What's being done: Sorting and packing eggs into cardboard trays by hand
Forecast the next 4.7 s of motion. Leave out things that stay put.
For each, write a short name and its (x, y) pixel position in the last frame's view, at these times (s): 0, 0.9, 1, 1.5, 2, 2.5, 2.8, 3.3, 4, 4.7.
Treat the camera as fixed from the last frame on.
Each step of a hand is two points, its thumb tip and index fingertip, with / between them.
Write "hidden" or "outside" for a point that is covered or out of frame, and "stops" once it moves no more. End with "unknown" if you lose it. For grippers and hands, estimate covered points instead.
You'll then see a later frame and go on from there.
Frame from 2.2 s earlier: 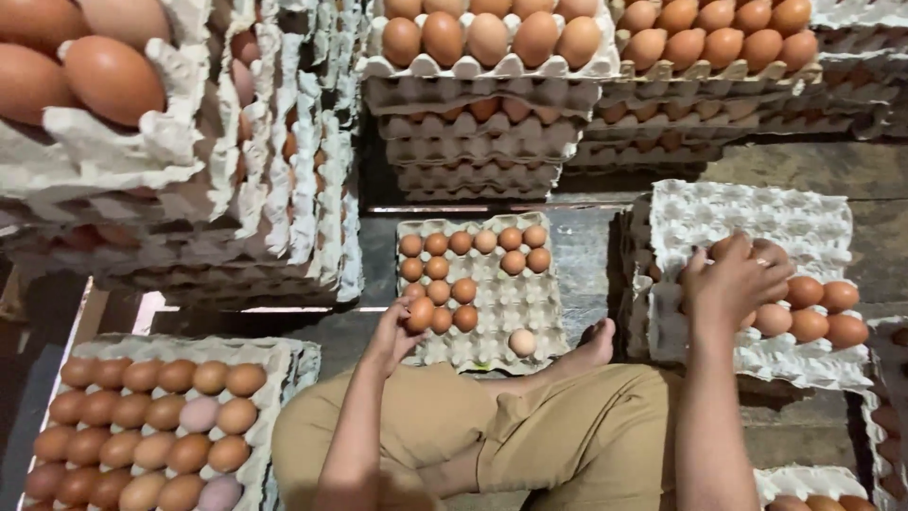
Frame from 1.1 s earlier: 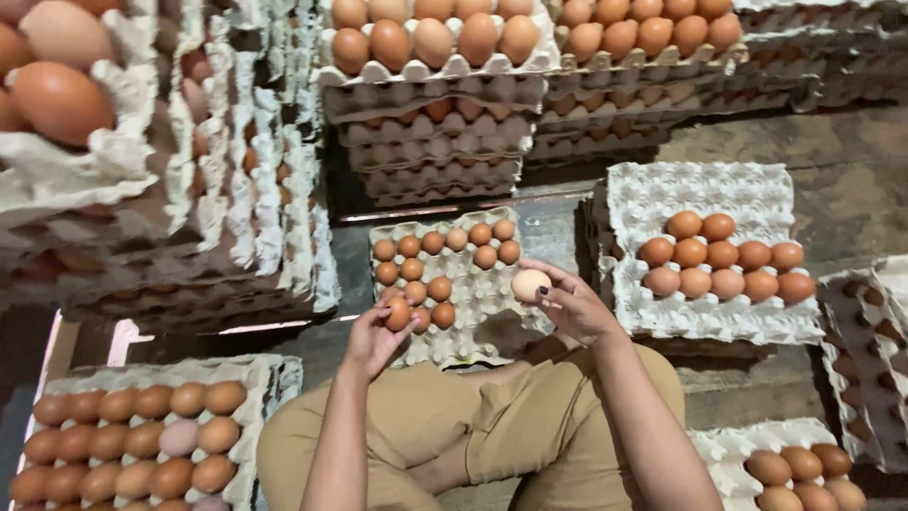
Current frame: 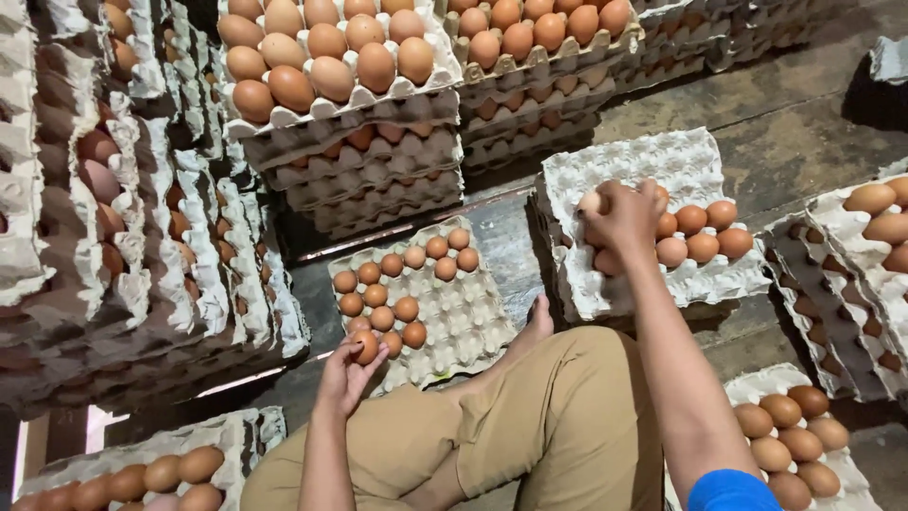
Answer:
pale cream egg: (590, 204) (672, 192) (681, 191) stops
brown egg: (363, 346) (370, 333) (401, 323) (604, 308) (678, 278) stops
light brown egg: (390, 342) (390, 342) (390, 342) (390, 342) (390, 342) (390, 340) (367, 342) (385, 333) (579, 309) (662, 275)
brown egg: (413, 334) (413, 334) (413, 334) (413, 334) (413, 334) (413, 334) (413, 334) (419, 327) (711, 293) (709, 271)
left hand: (360, 345)/(363, 333) (373, 334)/(371, 319) (409, 330)/(401, 312) (508, 367)/(487, 319) (409, 355)/(383, 330) (398, 350)/(384, 328) (351, 335)/(373, 337) (377, 335)/(375, 323) (591, 323)/(568, 289) (659, 295)/(651, 267)
right hand: (592, 211)/(598, 196) (666, 196)/(670, 174) (594, 246)/(589, 243) (601, 327)/(604, 294) (668, 290)/(695, 270) (624, 286)/(657, 253) (430, 335)/(424, 317) (426, 332)/(428, 312) (713, 303)/(741, 293) (700, 287)/(724, 267)

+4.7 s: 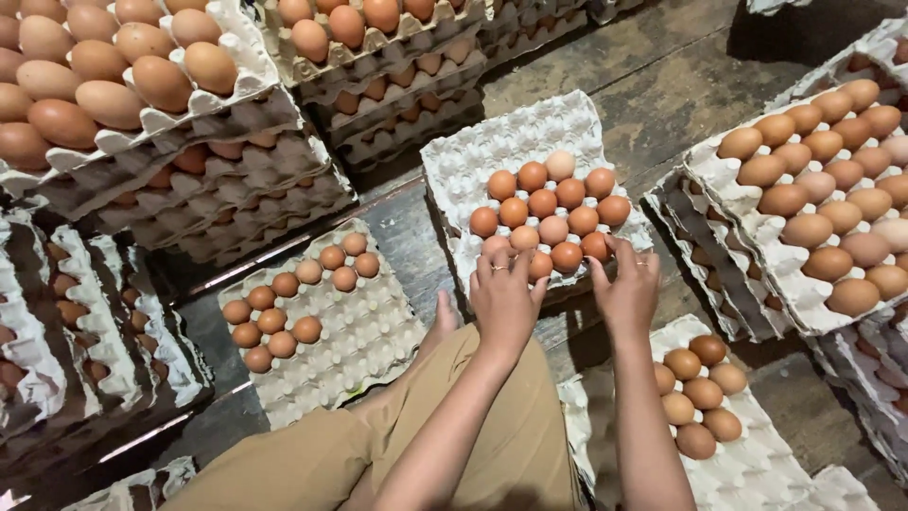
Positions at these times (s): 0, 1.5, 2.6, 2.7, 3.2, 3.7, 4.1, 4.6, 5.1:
light brown egg: (538, 265) (613, 261) (533, 265) stops
brown egg: (258, 359) (258, 359) (258, 359) (258, 359) (258, 359) (258, 359) (258, 359) (254, 355) (290, 354)
light brown egg: (282, 343) (282, 343) (282, 343) (282, 343) (282, 343) (282, 343) (282, 343) (277, 347) (377, 358)
left hand: (543, 284)/(530, 256) (487, 301)/(475, 268) (540, 284)/(525, 254) (539, 286)/(529, 254) (536, 284)/(532, 256) (372, 339)/(348, 310) (248, 367)/(243, 374) (248, 358)/(255, 359) (270, 363)/(300, 341)
right hand: (590, 264)/(607, 241) (619, 264)/(633, 246) (576, 242)/(576, 227) (590, 251)/(589, 239) (570, 261)/(568, 247) (435, 314)/(427, 293) (299, 365)/(280, 352) (281, 363)/(282, 332) (388, 374)/(388, 329)

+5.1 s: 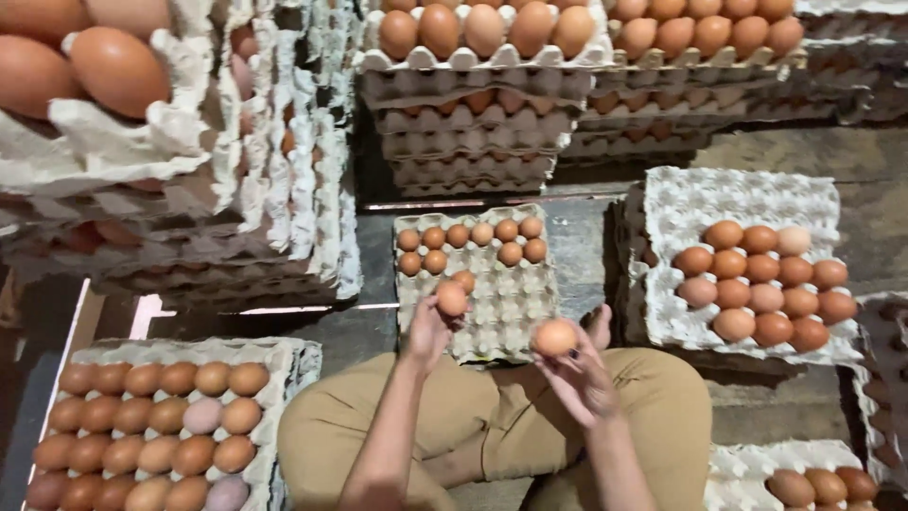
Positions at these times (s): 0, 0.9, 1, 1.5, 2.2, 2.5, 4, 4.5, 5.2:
brown egg: (807, 334) (807, 334) (807, 334) (807, 334) outside hidden hidden hidden (809, 336)
brown egg: (451, 297) (706, 322) stops
light brown egg: (555, 336) (867, 358) (854, 344) (837, 338) stops
left hand: (436, 296)/(463, 290) (711, 336)/(707, 305) (708, 342)/(705, 313) (710, 342)/(705, 311) (713, 336)/(697, 311) (706, 345)/(698, 314) (703, 343)/(692, 310) (573, 300)/(563, 274) (418, 276)/(402, 258)
right hand: (571, 356)/(567, 316) (863, 371)/(900, 363) (836, 355)/(882, 341) (821, 349)/(857, 338) outside (806, 322)/(799, 302) (797, 315)/(808, 301) (804, 306)/(801, 292) (515, 251)/(514, 240)

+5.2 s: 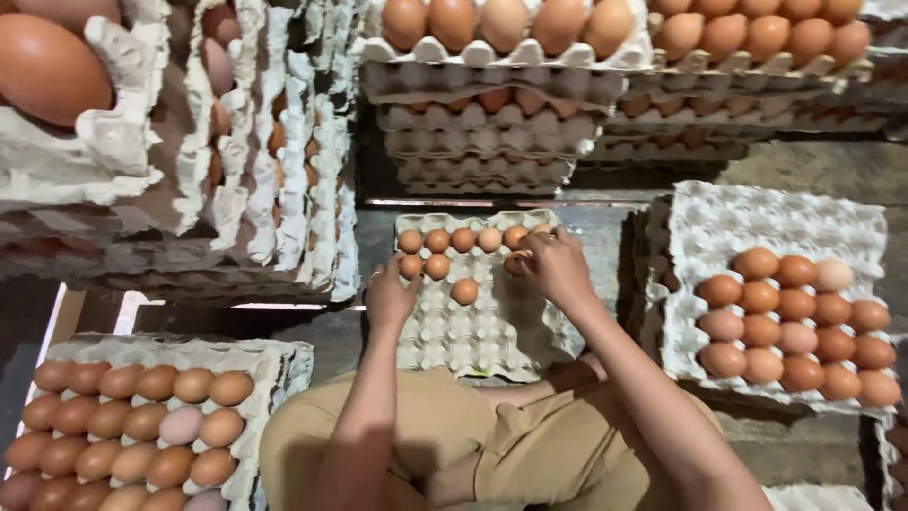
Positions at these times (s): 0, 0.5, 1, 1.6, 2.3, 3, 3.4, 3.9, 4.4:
brown egg: (410, 265) (403, 266) (410, 267) (717, 257) stops
brown egg: (437, 240) (433, 240) (495, 264) (857, 304) (866, 282) (807, 238) (788, 236) stops
left hand: (418, 279)/(402, 260) (404, 260)/(395, 255) (393, 254)/(425, 258) (719, 279)/(712, 241) (731, 271)/(734, 248) (726, 270)/(731, 243) (630, 287)/(635, 248) (419, 279)/(410, 258) (443, 272)/(431, 251)
right hand: (523, 263)/(523, 250) (432, 250)/(432, 227) (502, 253)/(485, 247) (867, 322)/(874, 291) (860, 291)/(876, 268) (803, 247)/(814, 226) (773, 246)/(793, 237) (547, 253)/(550, 238) (470, 254)/(458, 236)

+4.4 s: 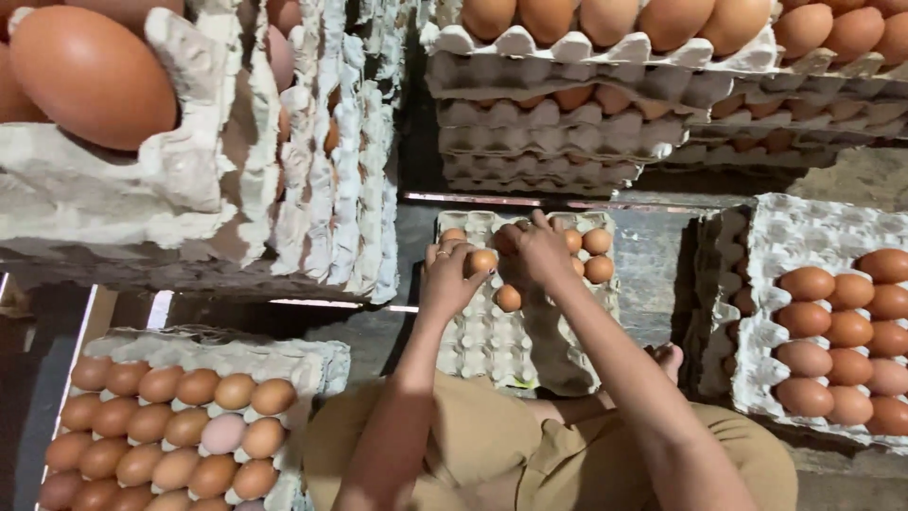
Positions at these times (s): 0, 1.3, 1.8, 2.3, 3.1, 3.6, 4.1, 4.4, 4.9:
brown egg: (482, 261) (780, 254) (839, 252) (848, 253) stops
brown egg: (504, 241) outside outside outside stops
brown egg: (451, 237) (451, 237) (451, 237) (451, 237) (452, 237) (467, 239) (514, 314) (547, 341) (654, 373)
pale tan egg: (539, 242) (539, 242) (539, 242) (539, 242) (548, 240) (555, 238) (591, 330) hidden hidden
left hand: (489, 276)/(475, 253) (806, 272)/(792, 227) (858, 267)/(863, 243) (871, 255)/(867, 242) (465, 249)/(447, 232) (460, 235)/(463, 225) (498, 314)/(514, 299) (545, 350)/(553, 323) (586, 352)/(587, 328)
right hand: (517, 258)/(505, 238) outside outside outside (546, 256)/(539, 235) (568, 242)/(561, 219) (597, 316)/(581, 307) (568, 362)/(563, 332) (653, 394)/(654, 356)

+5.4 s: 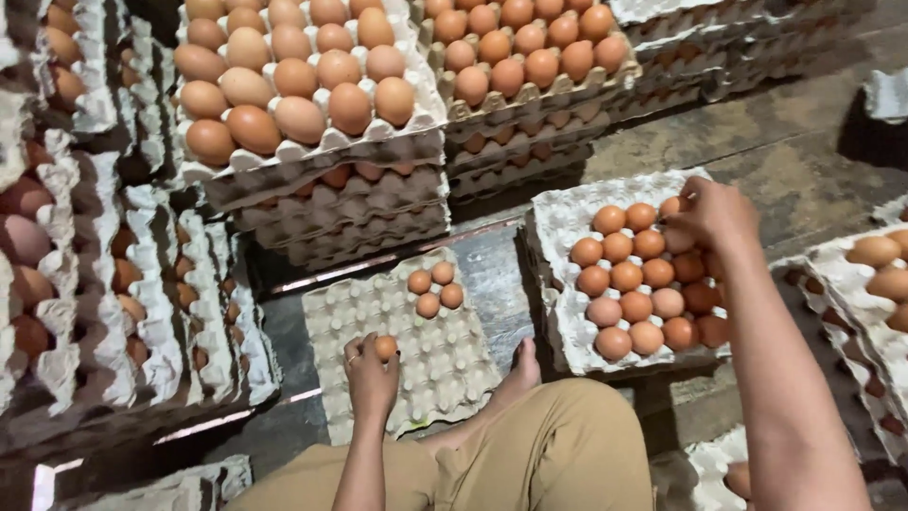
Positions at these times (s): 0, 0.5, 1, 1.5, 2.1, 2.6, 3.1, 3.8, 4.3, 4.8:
brown egg: (672, 210) (666, 212) (666, 212) (666, 212) (666, 212) (667, 210) (694, 207) stops
brown egg: (383, 346) (391, 357) (457, 364) (575, 221) stops
brown egg: (427, 304) (427, 304) (427, 304) (427, 304) (427, 304) (427, 304) (427, 304) (427, 304) (427, 303) (399, 315)
left hand: (393, 356)/(375, 335) (378, 359)/(390, 336) (437, 374)/(444, 332) (419, 394)/(388, 368) (423, 395)/(394, 375) (421, 395)/(395, 376) (420, 396)/(394, 378) (422, 392)/(398, 376) (430, 319)/(419, 295) (399, 324)/(390, 307)
right hand: (671, 217)/(684, 205) (631, 215)/(624, 219) (461, 376)/(452, 354) (579, 229)/(587, 214) (572, 214)/(582, 203) (660, 214)/(670, 200) (679, 208)/(698, 207) (672, 213)/(670, 206) (476, 285)/(468, 277) (444, 295)/(437, 277)

